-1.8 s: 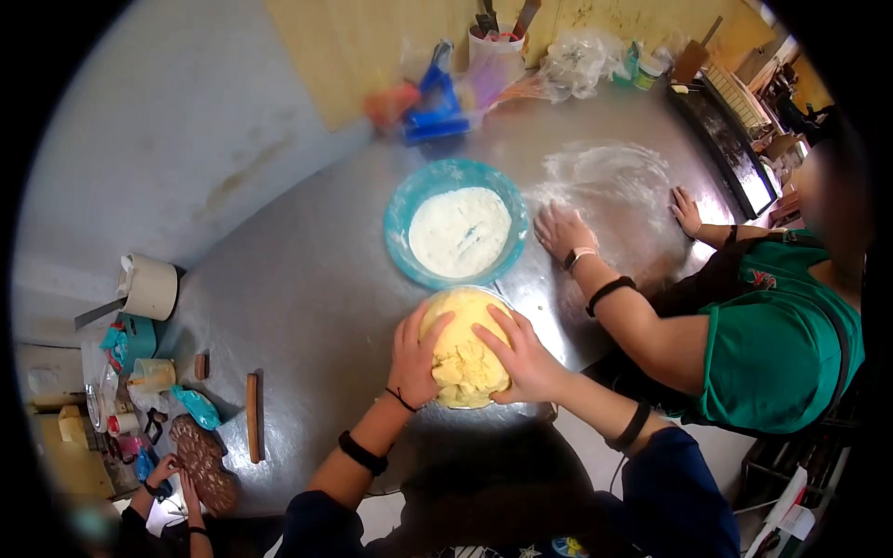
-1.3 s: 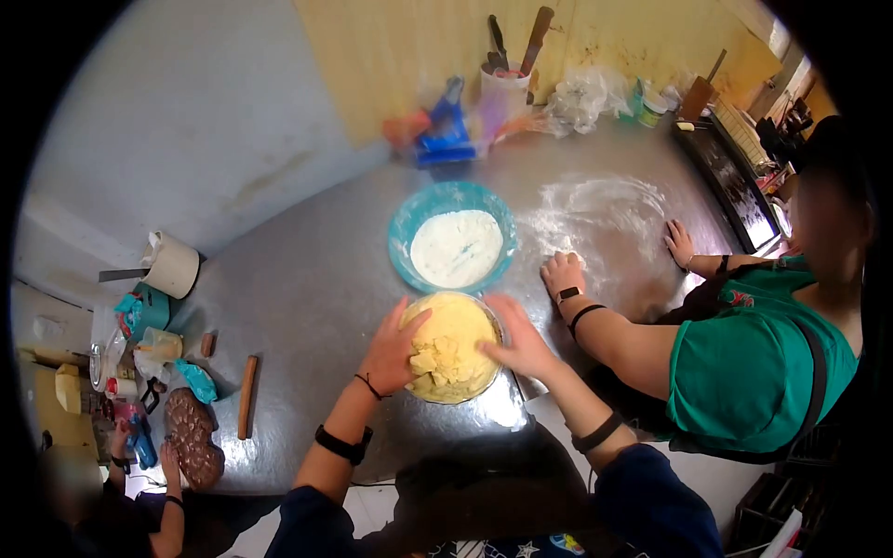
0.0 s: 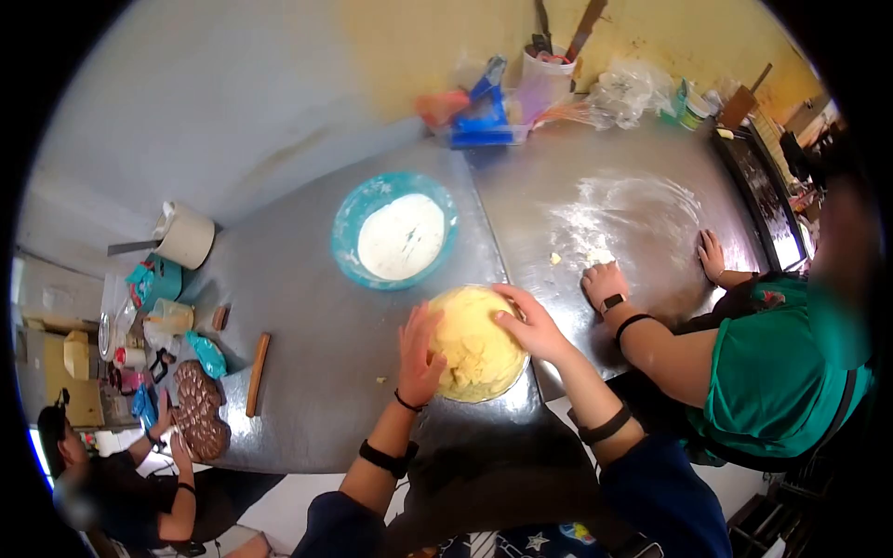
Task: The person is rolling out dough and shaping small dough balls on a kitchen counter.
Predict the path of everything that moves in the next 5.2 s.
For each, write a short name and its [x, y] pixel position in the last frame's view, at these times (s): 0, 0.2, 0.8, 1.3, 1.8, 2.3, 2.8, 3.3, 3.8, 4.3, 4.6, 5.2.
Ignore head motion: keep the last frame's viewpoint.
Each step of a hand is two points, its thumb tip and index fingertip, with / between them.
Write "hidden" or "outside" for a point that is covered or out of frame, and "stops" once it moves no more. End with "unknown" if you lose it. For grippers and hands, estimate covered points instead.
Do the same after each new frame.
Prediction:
white plastic tub of yellow dough: [474, 345] [462, 353] [465, 352] [505, 293] [520, 191] [504, 178] [503, 185] [503, 191] [491, 190] [482, 192] stops
left hand: [446, 348]/[437, 314] [416, 352]/[407, 330] [422, 347]/[427, 344] [474, 269]/[465, 277] [551, 206]/[536, 192] [528, 189]/[510, 174] [511, 190]/[509, 150] [522, 198]/[513, 155] [502, 168]/[483, 155] [487, 155]/[471, 157] [485, 149]/[470, 156] [471, 133]/[453, 152]
right hand: [495, 318]/[495, 288] [468, 349]/[464, 291] [443, 346]/[434, 292] [557, 273]/[538, 267] [545, 203]/[551, 173] [528, 192]/[543, 170] [528, 198]/[532, 185] [530, 198]/[522, 186] [514, 208]/[519, 196] [498, 218]/[516, 196] [510, 215]/[517, 196] [540, 198]/[553, 175]

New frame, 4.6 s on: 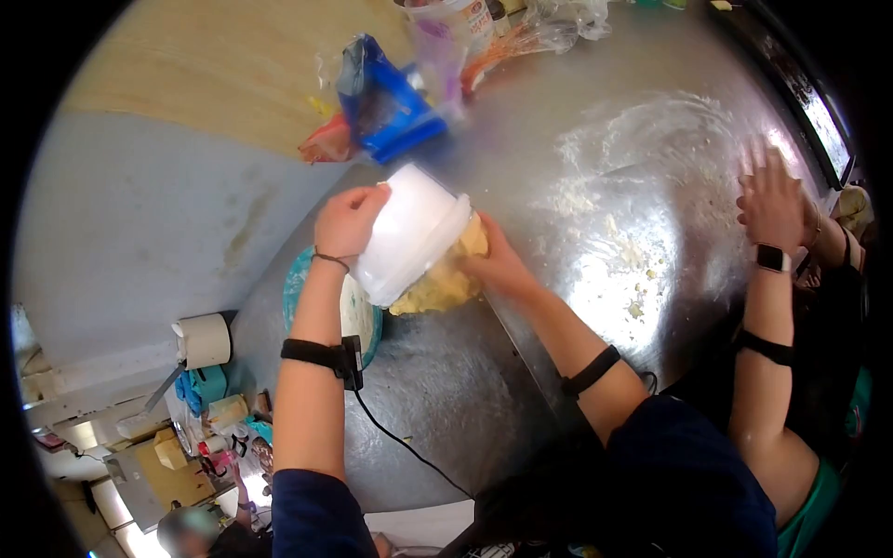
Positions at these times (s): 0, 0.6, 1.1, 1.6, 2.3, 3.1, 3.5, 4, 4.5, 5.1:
white plastic tub of yellow dough: [413, 237] [411, 230] [404, 232] [421, 230] [413, 227] [387, 220] [410, 245] [406, 254] [402, 265] [386, 265]
large lump of yellow dough: hidden hidden hidden hidden hidden [484, 252] [525, 244] [525, 244] [525, 244] [531, 195]
left hand: [386, 190]/[379, 199] [361, 175]/[361, 200] [354, 180]/[357, 207] [430, 256]/[401, 231] [435, 248]/[416, 248] [399, 216]/[377, 215] [396, 240]/[375, 236] [405, 263]/[386, 260] [396, 271]/[377, 267] [385, 266]/[361, 272]
right hand: [458, 261]/[469, 214] [495, 212]/[506, 166] [460, 235]/[457, 200] [471, 223]/[470, 204] [460, 290]/[450, 236] [477, 286]/[481, 248] [426, 312]/[419, 239] [427, 339]/[436, 280] [472, 358]/[448, 310] [516, 197]/[554, 159]

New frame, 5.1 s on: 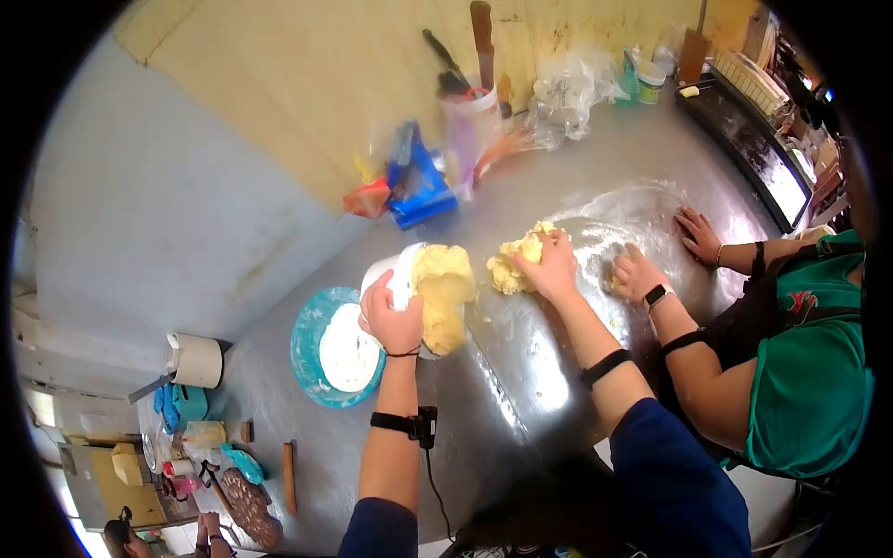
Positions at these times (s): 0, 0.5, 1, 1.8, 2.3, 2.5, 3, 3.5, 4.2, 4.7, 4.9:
white plastic tub of yellow dough: [413, 297] [475, 244] [497, 243] [505, 251] [451, 276] [437, 284] [495, 252] [503, 233] [511, 203] [501, 216] [501, 223]
large lump of yellow dough: [522, 261] [562, 248] [562, 248] [562, 248] [562, 248] [542, 252] [556, 241] stops
left hand: [412, 298]/[393, 300] [456, 261]/[440, 260] [455, 255]/[442, 258] [457, 254]/[442, 254] [463, 258]/[442, 237] [464, 260]/[442, 238] [463, 252]/[444, 233] [469, 257]/[451, 256] [476, 234]/[466, 226] stops
right hand: [513, 258]/[541, 232] [496, 280]/[485, 238] [481, 248]/[498, 215] [500, 269]/[514, 213] [517, 300]/[527, 257] [543, 260]/[560, 220] [574, 177]/[577, 155] [488, 253]/[488, 223] [506, 238]/[501, 204] [488, 261]/[478, 250] [485, 271]/[479, 263]

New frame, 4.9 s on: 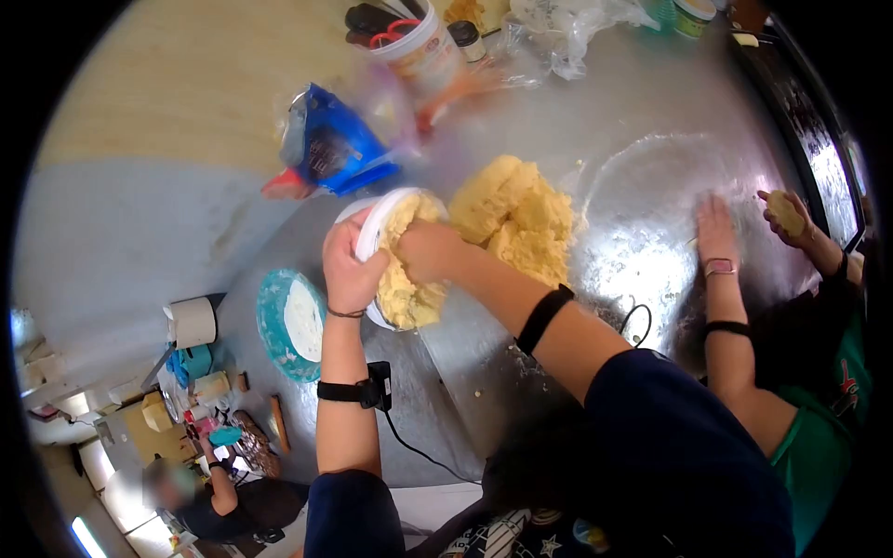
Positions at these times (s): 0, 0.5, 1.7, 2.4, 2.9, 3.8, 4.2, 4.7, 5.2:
white plastic tub of yellow dough: [393, 258] [396, 268] [369, 280] [348, 359] stops
left hand: [379, 248]/[365, 245] [376, 261]/[363, 260] [384, 258]/[368, 230] [311, 313]/[284, 313] [325, 291]/[320, 281] [266, 321]/[271, 329] [471, 130]/[479, 134] [601, 200]/[590, 211] [466, 183]/[467, 202]
right hand: [412, 272]/[411, 255] [421, 295]/[413, 277] [474, 282]/[483, 241] [547, 331]/[540, 286] [551, 329]/[545, 288] [621, 346]/[617, 328] [628, 345]/[624, 329] [653, 335]/[647, 321] [642, 320]/[636, 311]

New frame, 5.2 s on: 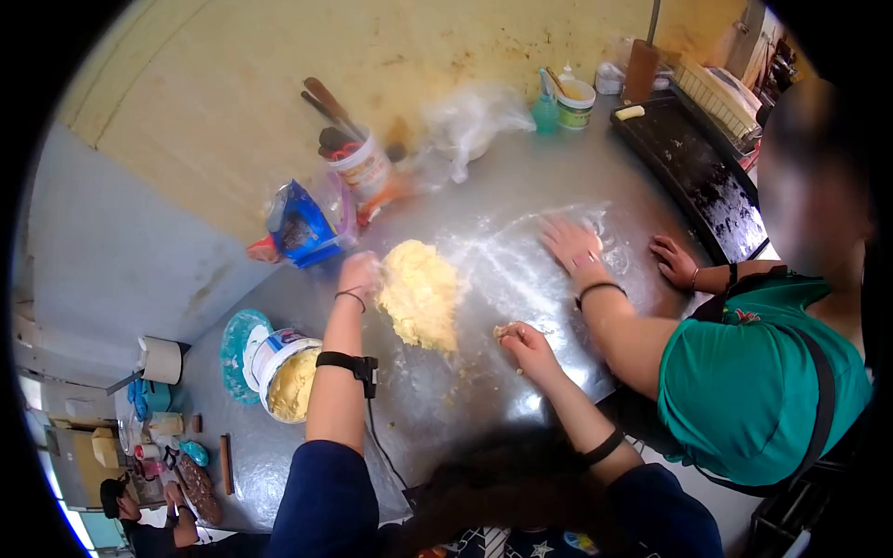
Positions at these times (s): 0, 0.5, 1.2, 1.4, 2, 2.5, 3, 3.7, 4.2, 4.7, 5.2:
white plastic tub of yellow dough: [286, 374] [286, 374] [286, 374] [286, 374] [286, 374] [286, 374] [286, 374] [286, 374] [288, 371] [332, 310] [320, 291]
large lump of yellow dough: [419, 293] [419, 293] [419, 293] [419, 293] [419, 293] [417, 292] [403, 283] stops
left hand: [377, 255]/[377, 269] [389, 322]/[388, 337] [504, 194]/[500, 203] [527, 193]/[528, 206] [434, 280]/[432, 280] [409, 334]/[393, 326] [379, 304]/[376, 299] [286, 434]/[267, 429] [273, 394]/[255, 384] [296, 326]/[299, 335] [276, 362]/[263, 353]
right hand: [501, 341]/[498, 336] [494, 345]/[489, 342] [497, 346]/[492, 346] [496, 348]/[492, 350] [488, 355]/[482, 357] [461, 336]/[463, 312] [401, 308]/[390, 310] [372, 359]/[350, 330] [375, 385]/[355, 361] [402, 358]/[390, 329] [410, 367]/[400, 341]

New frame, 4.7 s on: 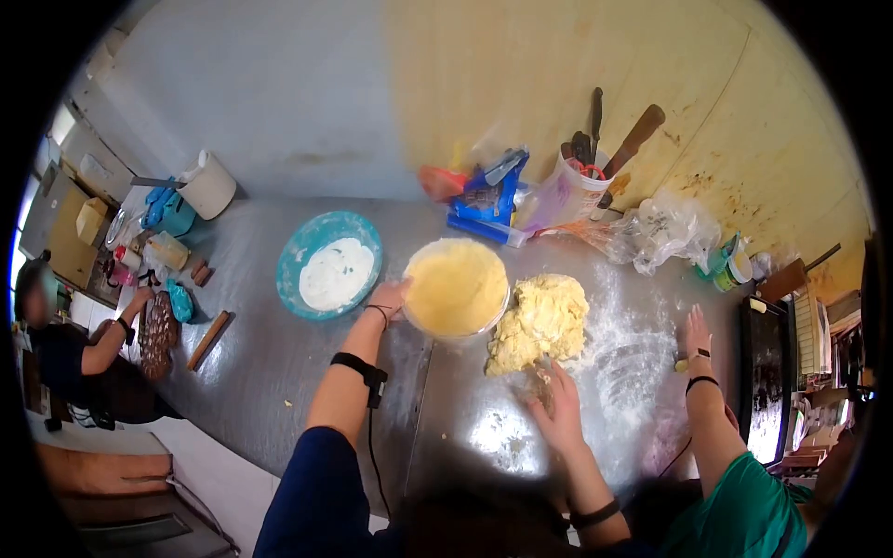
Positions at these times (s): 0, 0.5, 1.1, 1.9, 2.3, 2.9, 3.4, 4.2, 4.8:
white plastic tub of yellow dough: [455, 289] [466, 267] stops
small handful of yellow dough: hidden hidden hidden hidden hidden hidden hidden [488, 381] [514, 398]
left hand: [411, 278]/[400, 285] [353, 292]/[341, 271] [378, 271]/[378, 276] [519, 421]/[527, 400] [536, 424]/[541, 394] [586, 390]/[584, 382] [582, 379]/[581, 377] [418, 395]/[429, 396] [501, 372]/[534, 363]
right hand: [535, 401]/[544, 369] [527, 410]/[534, 381] [571, 426]/[580, 404] [566, 384]/[587, 364] [574, 384]/[593, 361] [608, 379]/[587, 372] [587, 397]/[578, 381] [481, 392]/[483, 369] [513, 413]/[525, 386]

